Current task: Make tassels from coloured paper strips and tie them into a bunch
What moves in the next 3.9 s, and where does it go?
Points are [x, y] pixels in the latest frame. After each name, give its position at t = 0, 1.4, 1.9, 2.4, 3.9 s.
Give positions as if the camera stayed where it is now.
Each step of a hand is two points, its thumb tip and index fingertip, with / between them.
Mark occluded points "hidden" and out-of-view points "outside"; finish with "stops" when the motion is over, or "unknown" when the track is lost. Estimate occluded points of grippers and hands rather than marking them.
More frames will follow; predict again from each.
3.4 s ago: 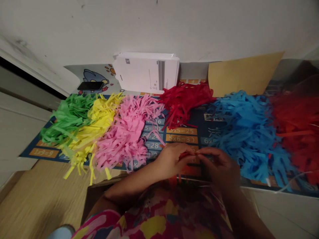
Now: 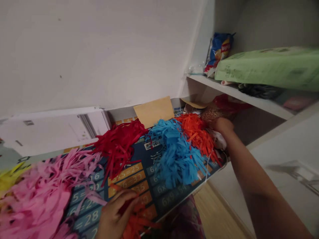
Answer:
orange paper tassel: [136, 216] [125, 223] [127, 238] hidden hidden
thin white string: [207, 166] [139, 199] [164, 188] [195, 175] [195, 175]
left hand: [139, 198]/[138, 198] [133, 209]/[128, 211] outside outside [164, 138]/[166, 133]
right hand: [210, 122]/[213, 123] [134, 206]/[135, 209] unknown

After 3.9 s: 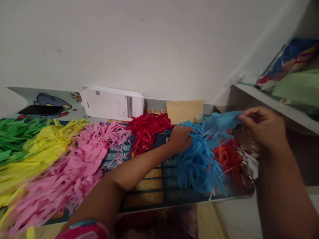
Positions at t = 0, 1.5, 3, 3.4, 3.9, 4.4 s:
blue fringed paper sheet: [219, 125] [156, 168] [146, 172] [146, 170] [145, 170] [149, 168]
left hand: [190, 136]/[192, 132] [141, 176]/[143, 173] [138, 170]/[139, 170] [138, 168]/[138, 167] [139, 168]/[140, 164] [142, 180]/[142, 175]

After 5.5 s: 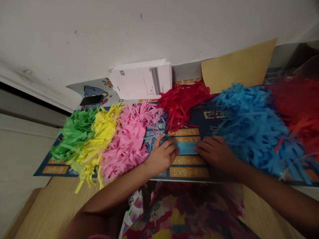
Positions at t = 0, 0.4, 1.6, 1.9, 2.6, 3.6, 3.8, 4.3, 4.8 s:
left hand: [178, 152]/[179, 151] [177, 147]/[175, 148] [183, 145]/[181, 145] [176, 149]/[177, 149] [177, 146]/[175, 147] [183, 145]/[181, 146] [181, 145]/[182, 144] [177, 149]/[178, 151] [177, 147]/[175, 150]
right hand: [200, 149]/[196, 151] [199, 146]/[201, 149] [191, 146]/[192, 144] [200, 145]/[199, 147] [197, 142]/[200, 144] [190, 146]/[194, 144] [190, 145]/[192, 143] [196, 144]/[196, 146] [196, 143]/[196, 145]

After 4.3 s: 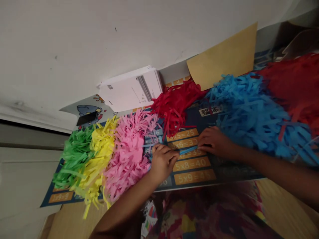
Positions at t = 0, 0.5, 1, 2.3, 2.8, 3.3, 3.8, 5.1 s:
blue fringed paper sheet: [188, 151] [188, 150] [186, 150] [183, 168] [177, 182] [180, 179] [191, 176] [194, 176]
left hand: [178, 155]/[179, 156] [178, 152]/[177, 155] [184, 154]/[188, 152] [183, 164]/[186, 165] [173, 153]/[175, 155] [182, 153]/[184, 156] [193, 154]/[196, 156] [198, 161]/[200, 159]
right hand: [197, 146]/[198, 148] [197, 145]/[198, 146] [190, 151]/[192, 153] [189, 158]/[193, 158] [197, 109]/[196, 111] [194, 147]/[193, 144] [203, 151]/[202, 149] [204, 158]/[204, 157]

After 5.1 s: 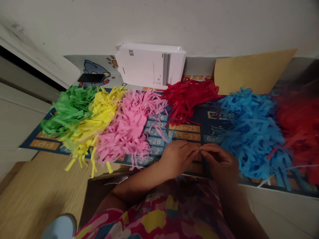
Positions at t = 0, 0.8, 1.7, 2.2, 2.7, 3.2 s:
blue fringed paper sheet: [187, 163] [177, 169] [182, 170] [184, 168] [186, 163] [185, 159]
left hand: [197, 151]/[198, 151] [196, 151]/[196, 148] [197, 151]/[201, 153] [196, 150]/[198, 150] [197, 149]/[195, 149] [196, 146]/[189, 149]
right hand: [201, 151]/[201, 150] [201, 149]/[198, 151] [202, 151]/[201, 149] [202, 150]/[199, 149] outside unknown

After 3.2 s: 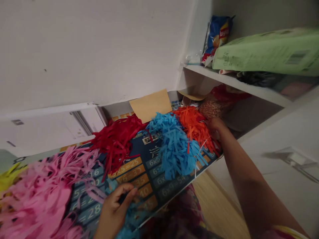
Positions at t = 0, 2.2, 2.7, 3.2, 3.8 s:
blue fringed paper sheet: [130, 216] [126, 236] hidden hidden hidden
red fringed paper sheet: hidden hidden [124, 134] [130, 129] [117, 126]
left hand: [136, 190]/[135, 195] outside [117, 133]/[117, 129] [126, 143]/[125, 135] [106, 116]/[110, 113]

